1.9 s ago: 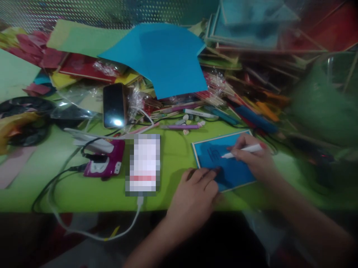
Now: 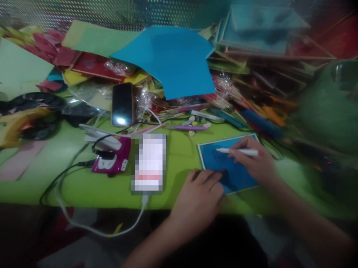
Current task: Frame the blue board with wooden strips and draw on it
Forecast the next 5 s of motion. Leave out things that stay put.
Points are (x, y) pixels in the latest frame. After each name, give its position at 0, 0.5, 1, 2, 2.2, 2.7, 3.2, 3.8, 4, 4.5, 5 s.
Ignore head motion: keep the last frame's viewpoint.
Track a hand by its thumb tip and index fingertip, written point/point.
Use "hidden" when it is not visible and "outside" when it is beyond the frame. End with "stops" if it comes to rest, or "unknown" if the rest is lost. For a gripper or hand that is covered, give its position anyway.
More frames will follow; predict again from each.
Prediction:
white marker pen with red end: (238, 152) (240, 156) (240, 156) (248, 152) (247, 153) (246, 154) (247, 154) (240, 148) (237, 147) (235, 148) (235, 148)
right hand: (230, 150)/(234, 151) (231, 154)/(236, 156) (230, 154)/(234, 157) (237, 149)/(244, 153) (236, 149)/(242, 153) (235, 151)/(241, 155) (237, 151)/(242, 154) (229, 149)/(231, 147) stops

